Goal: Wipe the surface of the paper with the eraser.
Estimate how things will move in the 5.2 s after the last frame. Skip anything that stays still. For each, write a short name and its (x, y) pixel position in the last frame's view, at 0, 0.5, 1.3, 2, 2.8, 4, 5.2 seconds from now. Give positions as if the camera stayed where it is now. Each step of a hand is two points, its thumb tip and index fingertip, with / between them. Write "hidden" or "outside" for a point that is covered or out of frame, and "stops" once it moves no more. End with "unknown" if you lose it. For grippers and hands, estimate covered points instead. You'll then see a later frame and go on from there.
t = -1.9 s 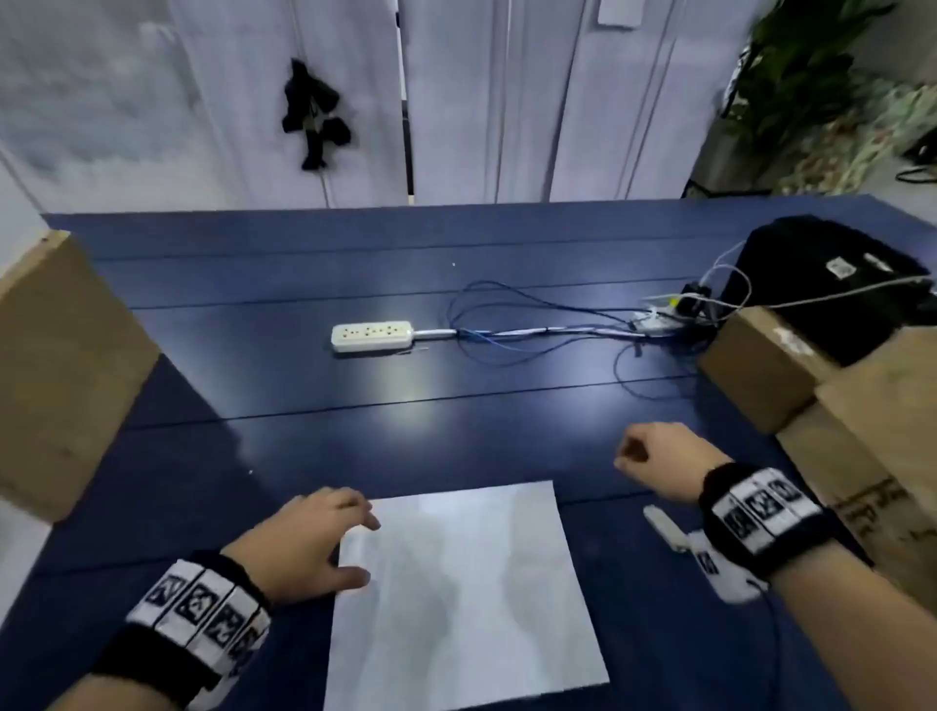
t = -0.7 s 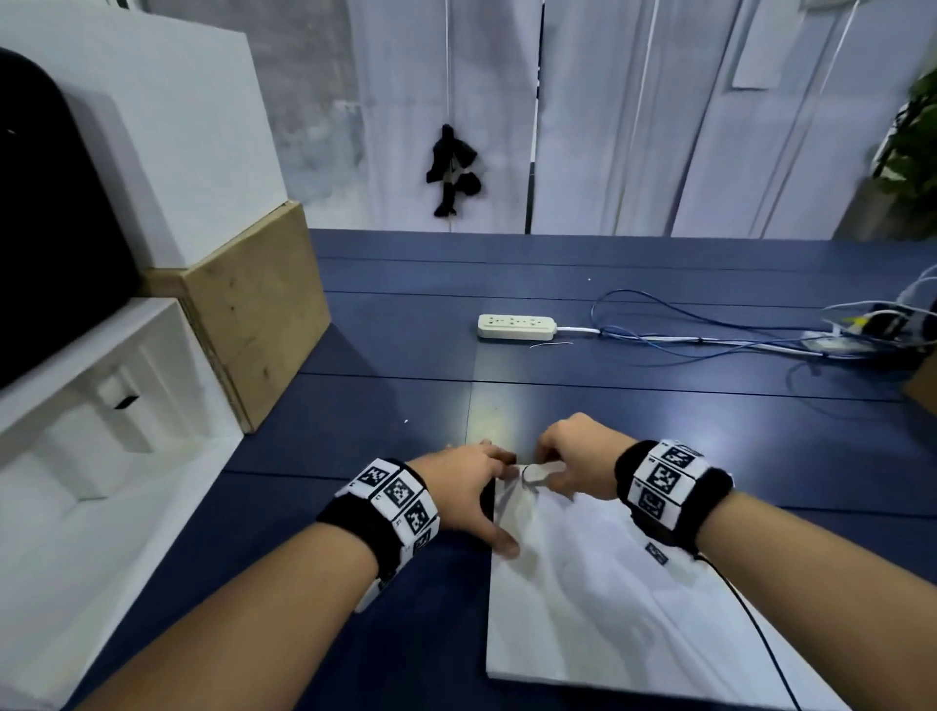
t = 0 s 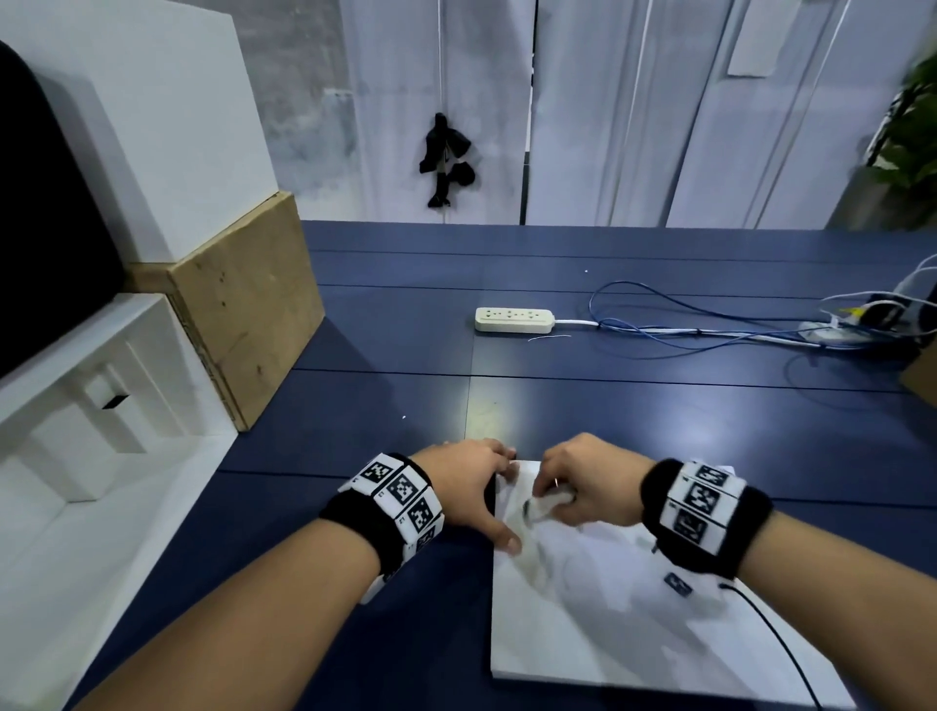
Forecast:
white eraser: (548, 504) (547, 468) (549, 475) (563, 526) (563, 481) (562, 474) (577, 524)
right hand: (560, 511)/(538, 496) (552, 479)/(539, 462) (548, 485)/(542, 474) (574, 534)/(552, 517) (564, 493)/(554, 480) (566, 488)/(552, 476) (587, 533)/(567, 520)

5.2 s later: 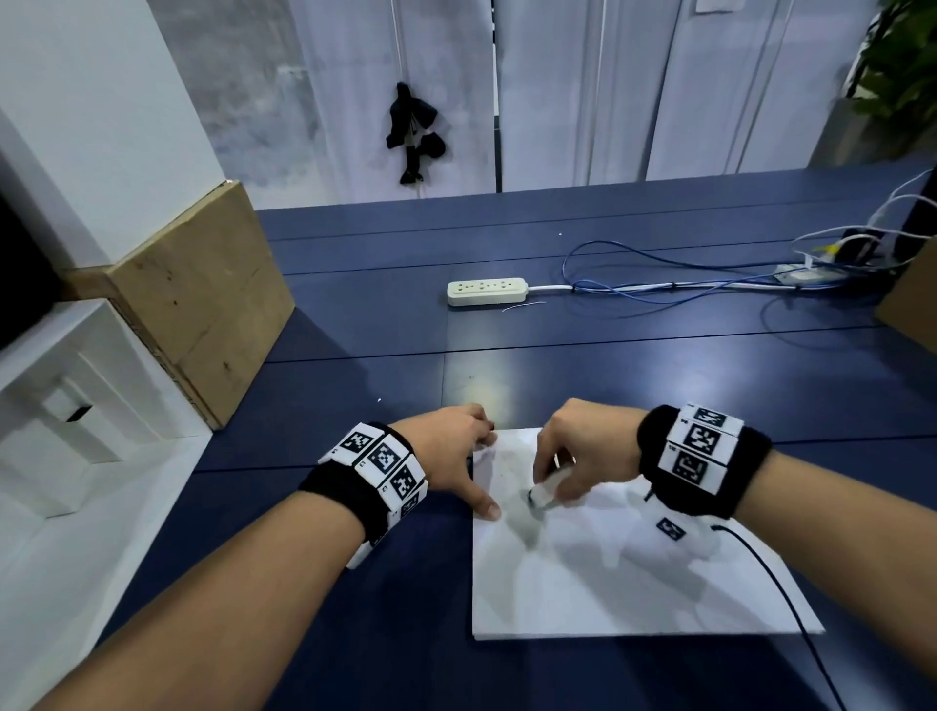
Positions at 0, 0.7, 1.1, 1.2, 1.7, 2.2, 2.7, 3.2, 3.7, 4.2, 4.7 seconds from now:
white eraser: (549, 488) (550, 460) (546, 437) (555, 484) (557, 479) (558, 478) (552, 438) (546, 439) (553, 455) (568, 484) (562, 488)
right hand: (562, 495)/(544, 485) (560, 467)/(543, 455) (556, 448)/(541, 434) (569, 490)/(550, 480) (563, 491)/(551, 480) (560, 487)/(554, 475) (546, 452)/(556, 445) (541, 450)/(541, 438) (554, 465)/(548, 452) (565, 492)/(563, 479) (567, 502)/(556, 488)

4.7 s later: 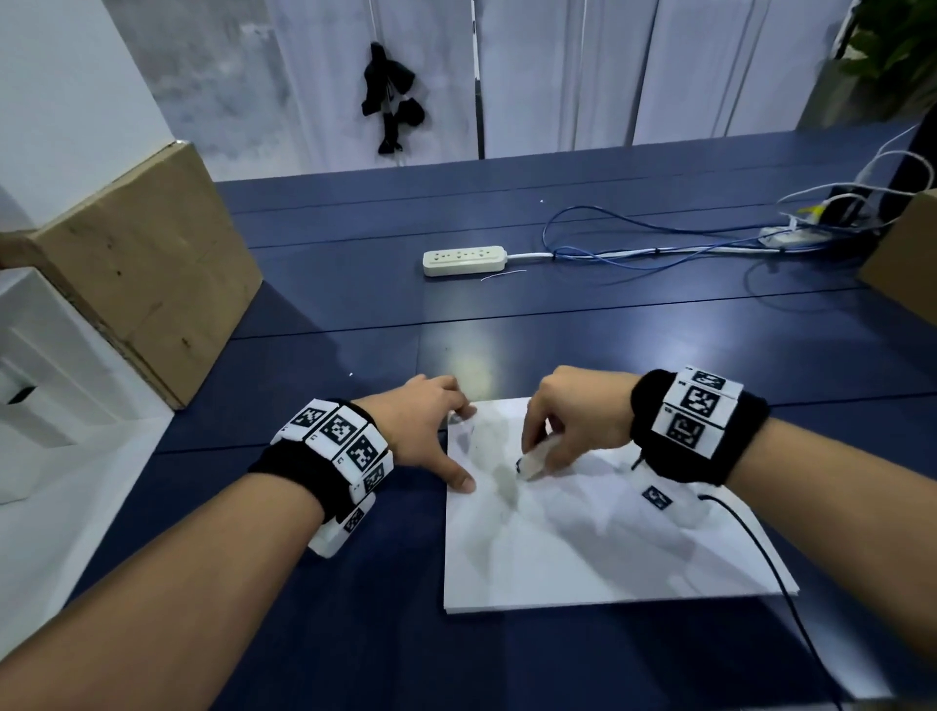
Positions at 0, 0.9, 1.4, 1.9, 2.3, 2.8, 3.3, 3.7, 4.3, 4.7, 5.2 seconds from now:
white eraser: (537, 457) (544, 454) (537, 419) (536, 407) (540, 429) (540, 400) (545, 399) (548, 398) (557, 428) (559, 420) (566, 433)
right hand: (542, 471)/(532, 458) (542, 467)/(539, 452) (537, 436)/(531, 424) (544, 421)/(533, 409) (542, 444)/(535, 430) (540, 419)/(534, 406) (549, 410)/(537, 401) (545, 411)/(543, 401) (546, 438)/(554, 429) (549, 433)/(556, 421) (551, 446)/(566, 433)

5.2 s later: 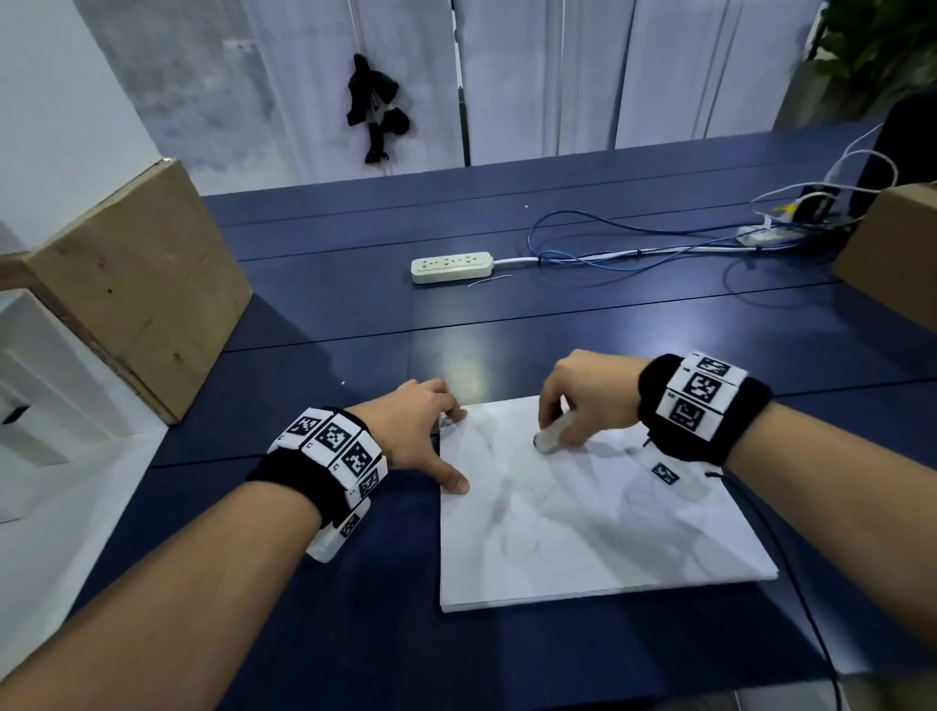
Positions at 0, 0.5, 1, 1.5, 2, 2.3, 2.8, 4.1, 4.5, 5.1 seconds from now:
white eraser: (553, 432) (556, 442) (551, 428) (558, 430) (549, 395) (555, 433) (552, 395) (564, 420) (565, 435) (551, 398)
left hand: (468, 487)/(458, 417) (469, 487)/(458, 415) (468, 488)/(458, 416) (468, 489)/(461, 412) (506, 516)/(492, 481) (503, 516)/(504, 485) (505, 514)/(501, 489) (502, 513)/(508, 480) stops
right hand: (539, 445)/(554, 433) (545, 457)/(551, 443) (542, 441)/(547, 428) (549, 441)/(554, 434) (548, 410)/(545, 400) (554, 442)/(550, 433) (549, 409)/(547, 401) (560, 435)/(563, 422) (561, 443)/(561, 433) (546, 412)/(548, 406)

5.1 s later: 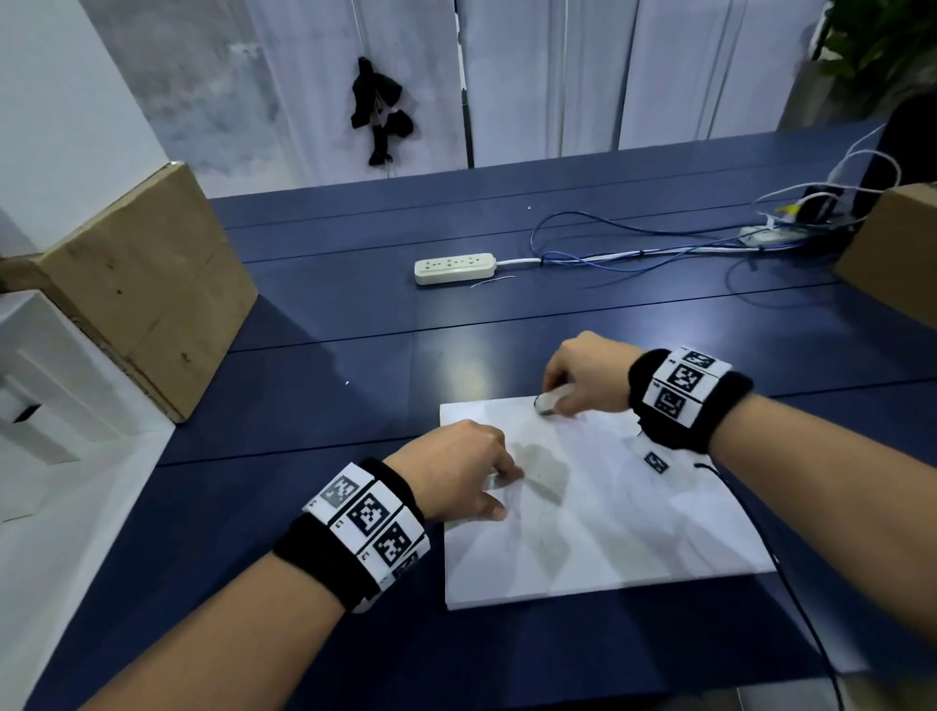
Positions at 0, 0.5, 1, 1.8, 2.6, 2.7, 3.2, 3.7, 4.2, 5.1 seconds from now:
white eraser: (553, 397) (566, 422) (570, 432) (522, 530) (519, 522) (525, 545) (511, 494) (514, 471) (515, 457) (520, 459)
left hand: (503, 512)/(510, 483) (504, 509)/(505, 482) (479, 550)/(479, 473) (470, 569)/(460, 479) (469, 571)/(454, 487) stops
right hand: (548, 411)/(550, 405) (560, 433)/(565, 426) (564, 442)/(571, 440) (529, 542)/(509, 523) (529, 530)/(510, 514) (535, 555)/(510, 537) (518, 506)/(503, 492) (521, 485)/(510, 475) (517, 467)/(510, 453) (521, 473)/(517, 463)

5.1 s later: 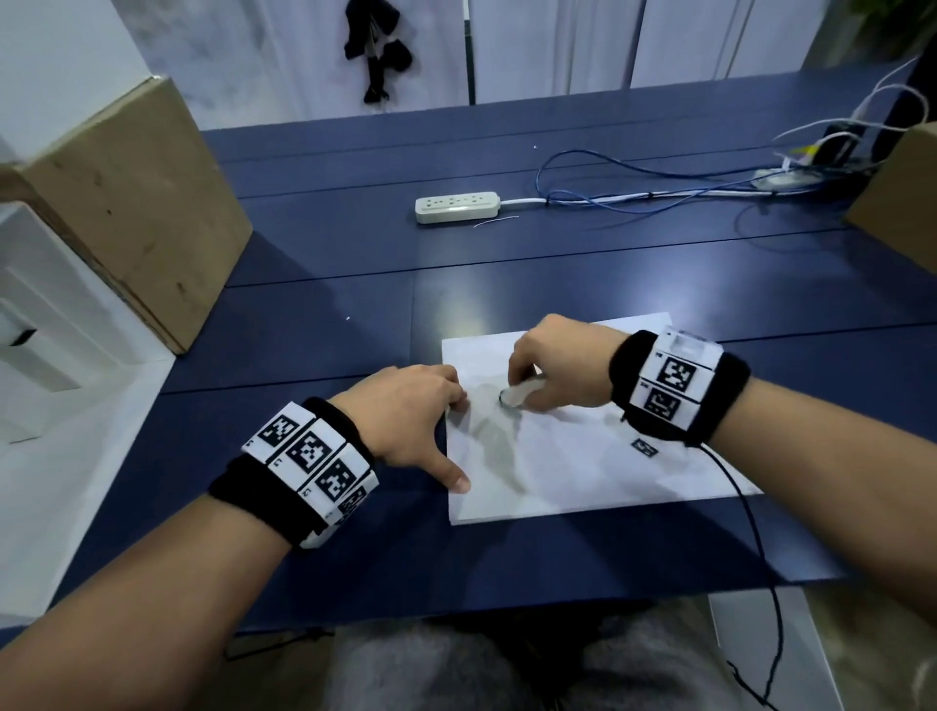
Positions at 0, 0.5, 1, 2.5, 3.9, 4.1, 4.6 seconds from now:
white eraser: (523, 390) (527, 429) (538, 463) (537, 419) (541, 392) (550, 435) (558, 468)
right hand: (524, 402)/(519, 394) (536, 435)/(518, 422) (545, 464)/(525, 451) (544, 429)/(535, 420) (543, 407)/(542, 402) (562, 445)/(549, 437) (569, 474)/(550, 466)

